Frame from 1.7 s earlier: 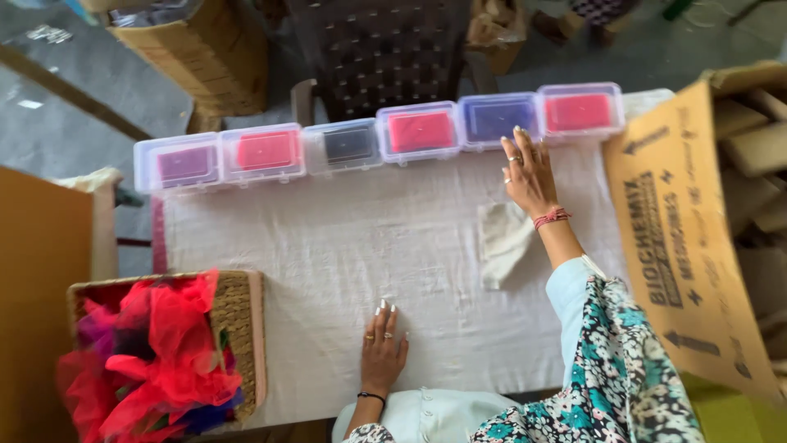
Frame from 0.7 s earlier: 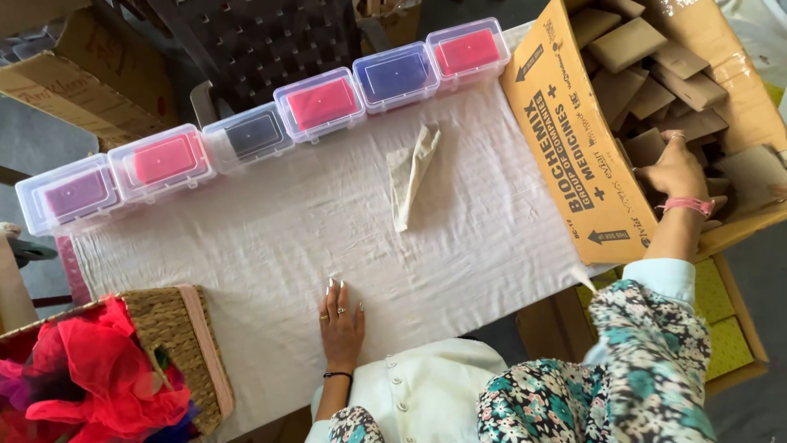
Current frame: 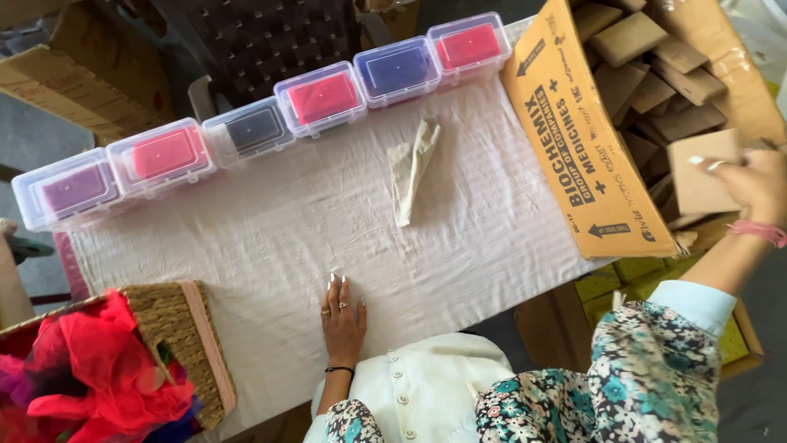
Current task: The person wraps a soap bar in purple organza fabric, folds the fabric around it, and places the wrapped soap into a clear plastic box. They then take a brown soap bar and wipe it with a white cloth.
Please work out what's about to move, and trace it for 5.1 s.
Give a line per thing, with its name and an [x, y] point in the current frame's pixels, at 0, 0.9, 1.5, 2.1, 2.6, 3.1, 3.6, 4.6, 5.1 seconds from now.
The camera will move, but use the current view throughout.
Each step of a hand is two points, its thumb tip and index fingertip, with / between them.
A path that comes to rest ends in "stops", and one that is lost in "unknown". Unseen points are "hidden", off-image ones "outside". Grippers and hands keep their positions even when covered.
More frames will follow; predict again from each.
white cloth: [412, 169] [412, 169] [412, 169] [409, 180] [359, 248] [348, 266] [342, 232] [348, 269] [334, 265]
brown soap bar: [703, 171] [694, 163] [335, 248] [344, 248] [350, 254] [341, 258] [337, 238] [337, 261] [334, 258]
brown soap bar: hidden hidden [330, 243] [340, 260] stops
left hand: [361, 301]/[344, 280] [363, 302]/[345, 282] [364, 302]/[346, 284] [374, 257]/[321, 229] [319, 264]/[356, 230] [297, 259]/[338, 218] [303, 229]/[338, 193] [308, 244]/[341, 221] [298, 248]/[331, 216]
right hand: [695, 158]/[708, 162] [683, 186]/[711, 176] [347, 258]/[353, 242] [401, 216]/[410, 195] [350, 270]/[341, 237] [350, 282]/[344, 246] [341, 263]/[329, 224] [349, 298]/[340, 262] [360, 280]/[336, 253]

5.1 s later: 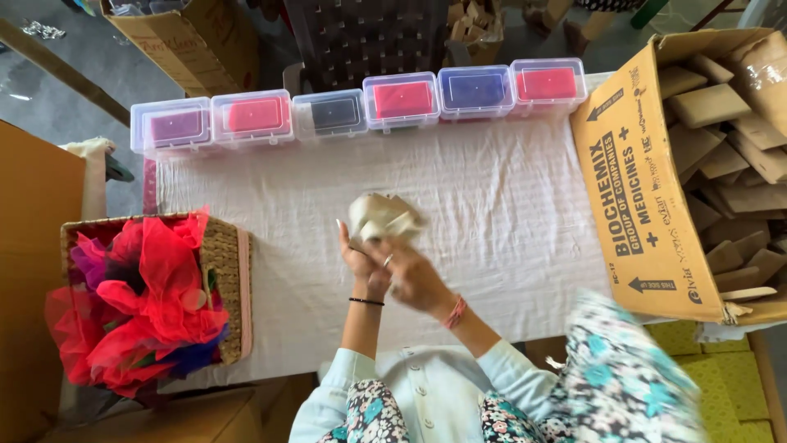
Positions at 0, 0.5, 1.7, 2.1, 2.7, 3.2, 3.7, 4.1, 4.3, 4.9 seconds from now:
white cloth: [382, 218] [393, 192] [382, 221] [414, 212] [400, 213] [416, 199] [397, 212] [423, 204] [416, 199] [398, 211]
brown soap bar: [369, 236] [373, 231] [363, 230] [396, 220] [383, 210] [379, 222] [376, 215] [405, 232] [396, 220] [384, 227]
left hand: [339, 218]/[376, 197] [338, 218]/[376, 194] [343, 223]/[370, 199] [385, 225]/[388, 203] [368, 218]/[395, 209] [372, 229]/[381, 217] [355, 223]/[389, 214] [388, 225]/[397, 213] [381, 221]/[381, 208] [374, 227]/[373, 215]
right hand: [389, 260]/[374, 228] [387, 246]/[379, 226] [375, 278]/[373, 246] [418, 232]/[417, 208] [377, 278]/[373, 229] [386, 230]/[388, 194] [376, 254]/[374, 226] [424, 199]/[413, 195] [421, 213]/[414, 195] [410, 247]/[393, 221]

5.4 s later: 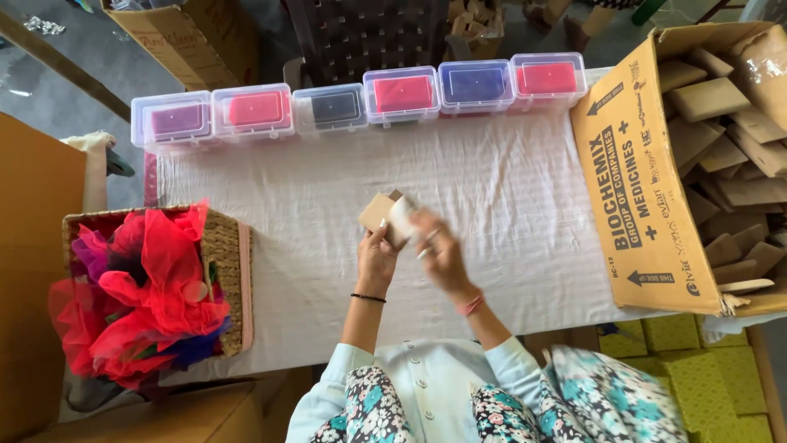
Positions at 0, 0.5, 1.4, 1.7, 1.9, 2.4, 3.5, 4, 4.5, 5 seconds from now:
white cloth: [401, 218] [419, 211] [401, 201] [399, 207] [395, 214] [389, 251] [414, 216] [412, 223] [401, 224] [407, 218]
brown soap bar: [380, 215] [389, 221] [394, 234] [392, 234] [388, 232] [387, 217] [402, 237] [398, 232] [396, 244] [397, 242]
left hand: [382, 226]/[383, 215] [380, 226]/[383, 214] [376, 219]/[395, 209] [374, 220]/[393, 208] [372, 221]/[393, 209] [365, 219]/[387, 211] [386, 222]/[390, 208] [385, 225]/[376, 207] [382, 228]/[402, 221] [381, 226]/[399, 221]
right hand: [424, 235]/[416, 212] [432, 226]/[421, 207] [414, 232]/[405, 205] [408, 236]/[400, 212] [415, 231]/[401, 213] [412, 262]/[395, 248] [419, 222]/[424, 216] [428, 233]/[416, 215] [419, 235]/[401, 216] [411, 233]/[403, 220]

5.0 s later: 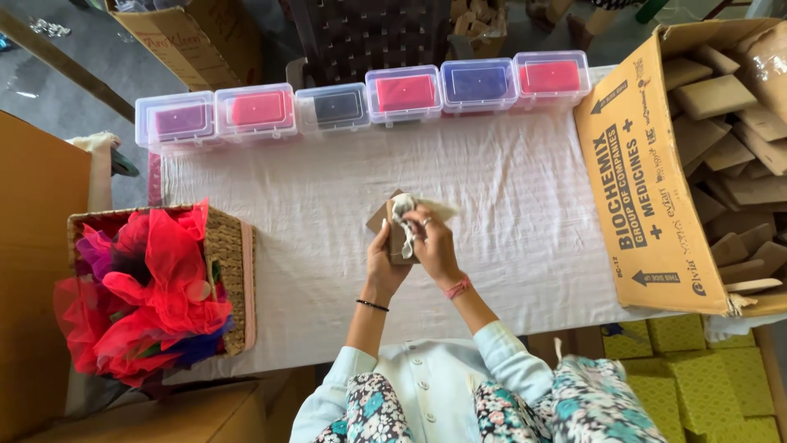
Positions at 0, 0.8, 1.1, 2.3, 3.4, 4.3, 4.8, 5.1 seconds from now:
white cloth: [409, 214] [431, 209] [430, 206] [409, 239] [421, 260] [434, 220] [442, 224] [402, 222]
brown soap bar: [400, 239] [407, 235] [398, 230] [385, 231] [396, 220] [416, 235] [410, 240] [405, 243]
left hand: [383, 223]/[401, 217] [355, 220]/[406, 207] [383, 219]/[391, 206] [373, 227]/[386, 219] [383, 226]/[383, 219] [398, 222]/[405, 217] [393, 224]/[402, 215] [392, 226]/[407, 221]
right hand: [413, 230]/[405, 216] [442, 204]/[435, 193] [449, 204]/[446, 189] [420, 254]/[408, 245] [419, 246]/[416, 239] [433, 219]/[430, 197] [457, 228]/[451, 207] [416, 244]/[407, 226]

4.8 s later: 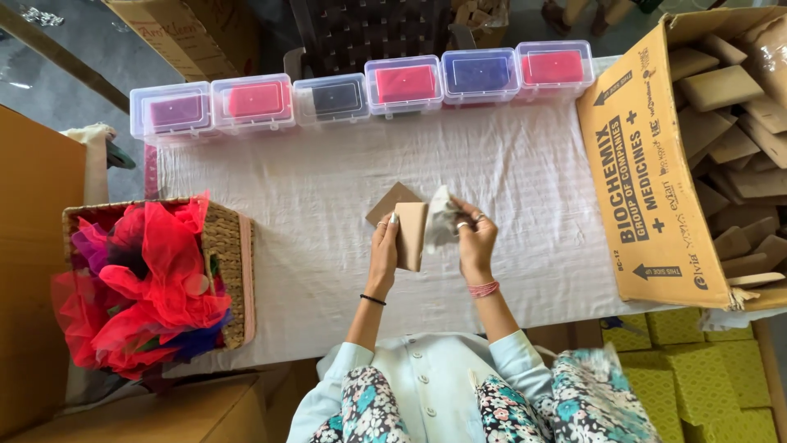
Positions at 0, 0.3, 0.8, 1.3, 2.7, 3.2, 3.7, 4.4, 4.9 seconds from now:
white cloth: [441, 219] [401, 217] [415, 217] [428, 203] [381, 232] [383, 230] [402, 200] [446, 234] [447, 229]
brown soap bar: [409, 235] [404, 238] [388, 208] [406, 231] [380, 208] [388, 211] [401, 235] [355, 227] [336, 233]
left hand: [392, 219]/[400, 211] [391, 221]/[406, 216] [368, 212]/[396, 206] [384, 219]/[405, 215] [367, 220]/[395, 210] [373, 225]/[401, 216] [386, 222]/[408, 222] [345, 221]/[352, 222] [409, 230]/[384, 200]
right hand: [457, 223]/[450, 202] [415, 239]/[406, 221] [408, 249]/[390, 236] [430, 223]/[414, 205] [396, 251]/[379, 225] [404, 242]/[387, 226] [418, 218]/[401, 198] [456, 230]/[451, 218] [474, 225]/[459, 206]

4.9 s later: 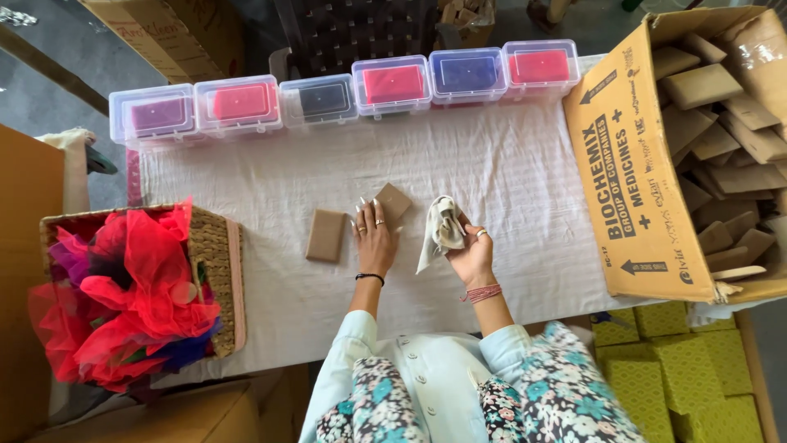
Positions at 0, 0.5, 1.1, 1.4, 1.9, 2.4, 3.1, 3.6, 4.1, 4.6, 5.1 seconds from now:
white cloth: [440, 230] [399, 210] [398, 197] [409, 185] [401, 183] [417, 196] [389, 227] [387, 209] [406, 216] [392, 223] [396, 204]
brown soap bar: [390, 206] [401, 204] [397, 227] [413, 229] [404, 225] [406, 227] [388, 214] [399, 224] [404, 228] [369, 225] [386, 232]
left hand: [402, 232]/[376, 202] [387, 223]/[407, 210] [386, 221]/[404, 209] [398, 222]/[416, 214] [382, 219]/[406, 211] [384, 223]/[402, 219] [371, 221]/[394, 214] [379, 228]/[396, 226] [382, 227]/[401, 218] [338, 219]/[379, 203] [375, 222]/[391, 229]
right hand: [468, 227]/[452, 207] [412, 234]/[397, 210] [415, 227]/[398, 204] [429, 208]/[414, 184] [424, 206]/[410, 186] [436, 210]/[425, 192] [406, 259]/[389, 236] [415, 224]/[398, 207] [406, 242]/[392, 225] [413, 242]/[393, 231] [404, 231]/[390, 209]

